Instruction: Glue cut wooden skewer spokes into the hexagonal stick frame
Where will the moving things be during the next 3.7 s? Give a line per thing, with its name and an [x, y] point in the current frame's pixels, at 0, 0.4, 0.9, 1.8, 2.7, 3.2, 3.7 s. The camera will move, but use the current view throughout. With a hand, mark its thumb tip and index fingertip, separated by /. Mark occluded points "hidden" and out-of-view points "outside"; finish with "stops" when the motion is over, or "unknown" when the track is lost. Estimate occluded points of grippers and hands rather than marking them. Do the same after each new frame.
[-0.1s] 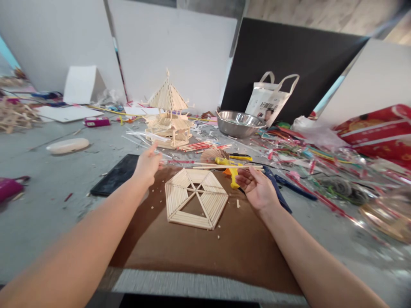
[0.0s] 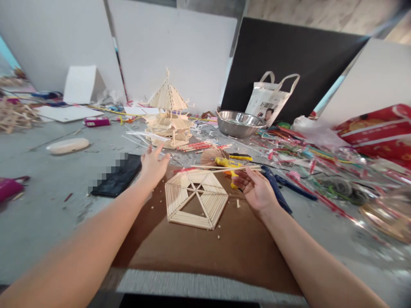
red and clear plastic wrapper: [184, 170] [196, 181] stops
wooden skewer stick: [229, 169] [234, 172] [232, 172] [232, 178] [233, 177] [238, 180] [232, 184]
wooden skewer stick: [222, 168] [218, 173] [215, 168] [176, 166] stops
left hand: [170, 154]/[167, 146] [201, 185]/[201, 173] [192, 173]/[196, 170] [206, 191]/[204, 193] [208, 196]/[200, 203] [205, 207]/[193, 209] [198, 213]/[193, 215]
right hand: [247, 168]/[244, 169] [243, 171]/[240, 172] [245, 170]/[241, 170] [241, 173]/[237, 174] [234, 184]/[265, 157] [245, 171]/[249, 170] [241, 173]/[243, 172]

